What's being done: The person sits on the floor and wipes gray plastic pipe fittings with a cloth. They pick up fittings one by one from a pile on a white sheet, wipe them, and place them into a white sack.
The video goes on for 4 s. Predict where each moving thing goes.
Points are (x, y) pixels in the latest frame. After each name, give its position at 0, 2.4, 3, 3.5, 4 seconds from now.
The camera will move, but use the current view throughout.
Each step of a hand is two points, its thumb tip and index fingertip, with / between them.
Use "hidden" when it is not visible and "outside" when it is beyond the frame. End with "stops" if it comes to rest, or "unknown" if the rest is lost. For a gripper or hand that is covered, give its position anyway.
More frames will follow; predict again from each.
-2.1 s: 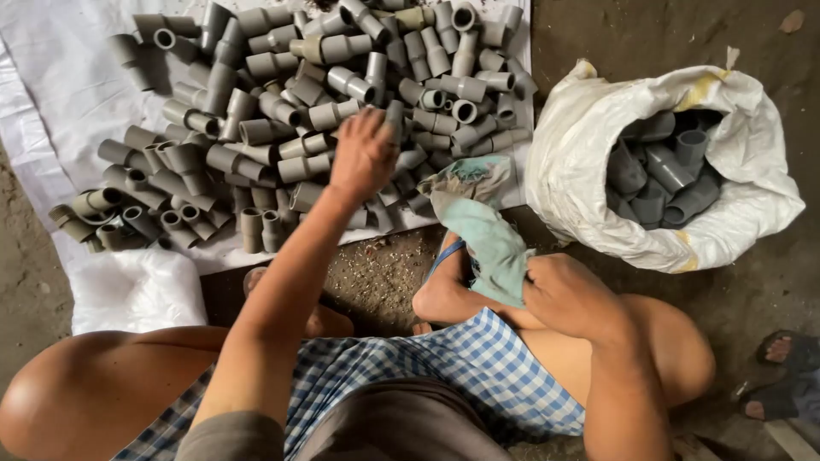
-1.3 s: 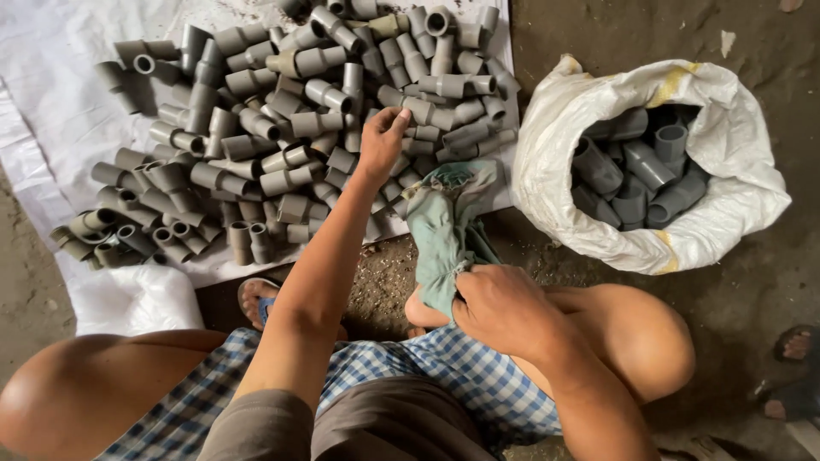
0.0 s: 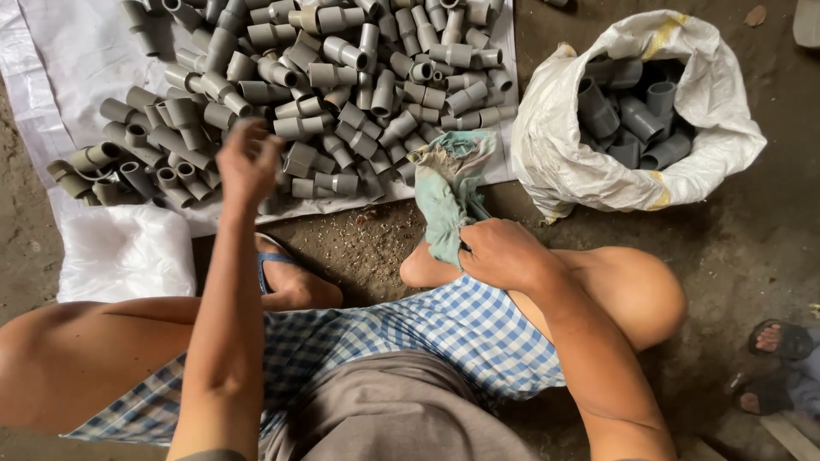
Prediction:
green cloth rag: (448, 190) (139, 155) (45, 35) (12, 17) (28, 13)
gray pipe fitting: hidden outside (313, 91) (307, 107) (307, 107)
small gray pipe fitting: hidden (453, 57) (453, 57) (430, 51) (408, 46)
left hand: (278, 142)/(263, 123) (116, 190)/(86, 197) outside outside outside
right hand: (452, 245)/(486, 261) outside (304, 108)/(320, 98) (393, 28)/outside (398, 47)/(407, 48)

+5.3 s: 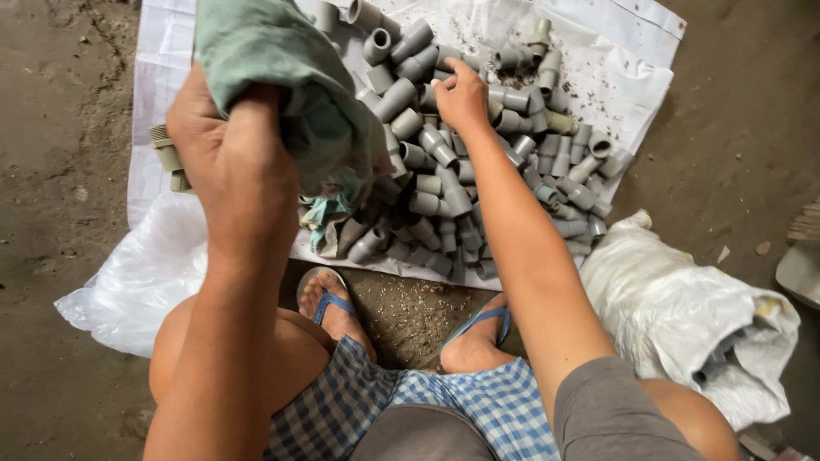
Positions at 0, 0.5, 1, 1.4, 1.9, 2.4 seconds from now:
green cloth rag: (301, 96) (299, 50) (283, 60) (297, 71) (304, 140) hidden
gray pipe reducer fitting: hidden (420, 74) (434, 62) (492, 124) (498, 181) (538, 199)
left hand: (261, 82)/(288, 83) (276, 43)/(287, 61) (255, 49)/(271, 62) (263, 51)/(279, 54) (285, 103)/(260, 70) (543, 265)/(537, 205)
right hand: (436, 80)/(446, 60) (423, 75)/(433, 56) (420, 54)/(423, 45) (494, 93)/(489, 112) (520, 162)/(516, 154) (602, 240)/(595, 188)

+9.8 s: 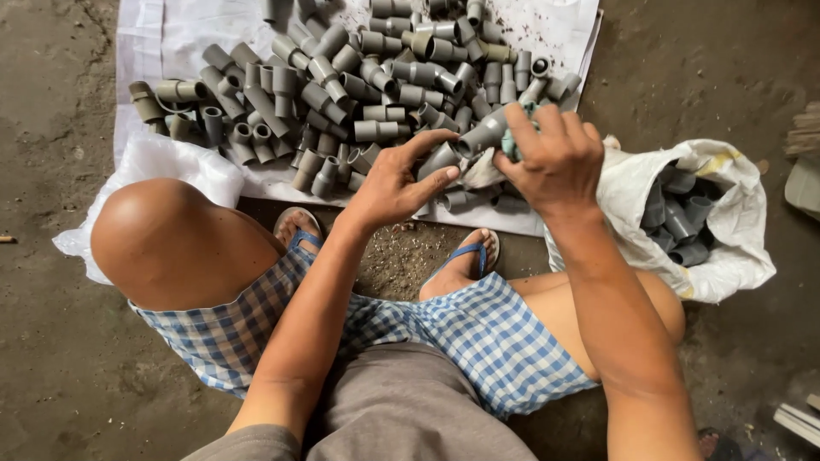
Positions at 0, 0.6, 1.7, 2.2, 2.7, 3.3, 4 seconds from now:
green cloth rag: (502, 147) (496, 146) (571, 140) (568, 139) (560, 139) (554, 146) (549, 158)
gray pipe reducer fitting: (487, 131) (471, 143) (613, 103) (606, 101) (607, 97) (598, 106) (584, 117)
gray pipe fitting: (438, 161) (438, 168) (381, 138) (347, 150) (342, 148) (342, 148) hidden
light gray pipe fitting: (307, 169) (307, 169) (307, 169) (307, 169) (307, 169) (309, 166) (367, 103)
left hand: (455, 174)/(456, 136) (446, 181)/(442, 155) (376, 145)/(391, 158) (359, 149)/(371, 152) (379, 159)/(366, 154) (309, 180)/(307, 193) (366, 119)/(377, 135)
right hand: (500, 141)/(513, 113) (486, 143)/(493, 122) (668, 72)/(642, 67) (662, 70)/(636, 64) (670, 70)/(627, 67) (653, 77)/(620, 79) (630, 102)/(609, 103)

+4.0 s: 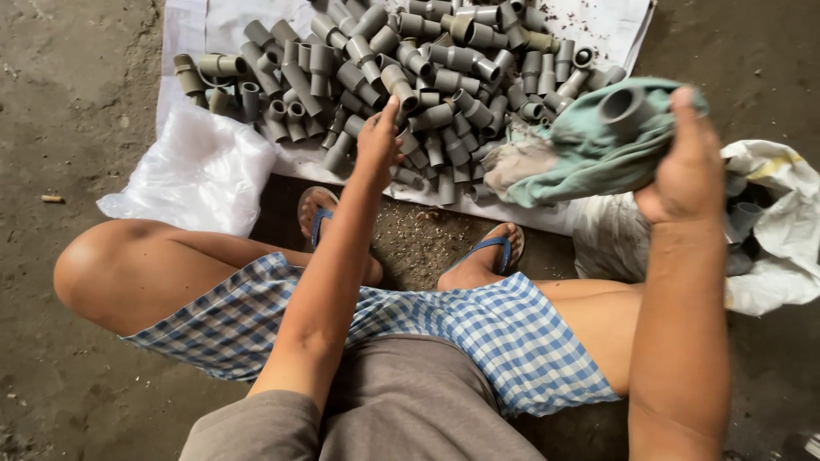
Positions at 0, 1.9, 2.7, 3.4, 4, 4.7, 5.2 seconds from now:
green cloth rag: (583, 151) (513, 142) (525, 160) (466, 153) (469, 154) (483, 162) (487, 171)
gray pipe reducer fitting: (625, 110) (518, 71) (458, 123) (458, 169) (462, 192) (458, 167) (473, 178)
light gray pipe fitting: (398, 87) (391, 121) stops
right hand: (677, 95)/(653, 96) (601, 57)/(589, 63) (586, 148)/(574, 128) (470, 154)/(482, 127) (470, 165)/(467, 149) (481, 160)/(490, 154) (495, 160)/(494, 140)

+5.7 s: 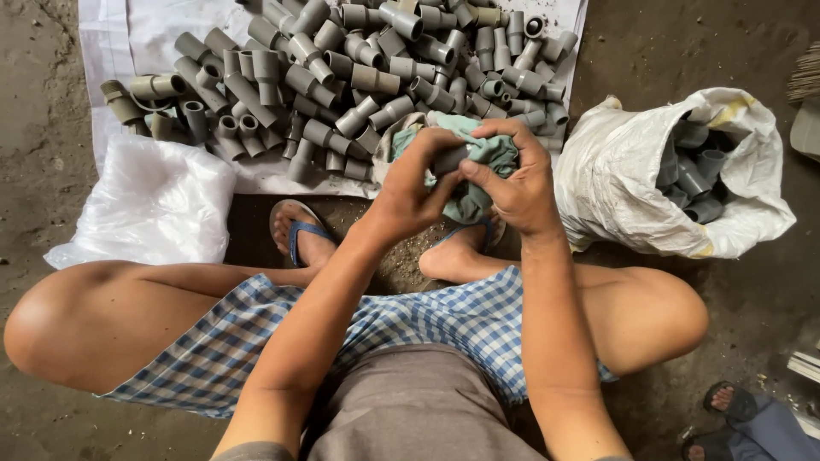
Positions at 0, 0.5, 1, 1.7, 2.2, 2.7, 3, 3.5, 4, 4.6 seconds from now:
green cloth rag: (471, 160) (477, 153) (475, 163) (453, 190) (435, 242) (474, 182) (418, 195) (433, 196) (439, 243) (434, 213)
gray pipe reducer fitting: (450, 159) (457, 154) (454, 141) (440, 139) (413, 164) (389, 135) (399, 146) (412, 141) (424, 172) (447, 151)
left hand: (461, 168)/(458, 134) (468, 162)/(466, 141) (461, 158)/(458, 123) (415, 122)/(426, 99) (399, 106)/(399, 123) (374, 90)/(381, 99) (390, 106)/(394, 125) (392, 95)/(402, 118) (437, 154)/(430, 162) (440, 144)/(437, 126)
right hand: (460, 161)/(481, 130) (475, 138)/(477, 120) (478, 130)/(477, 120) (461, 176)/(451, 175) (416, 235)/(409, 227) (465, 195)/(479, 165) (429, 225)/(408, 175) (411, 203)/(438, 185) (425, 265)/(435, 238) (431, 223)/(430, 217)

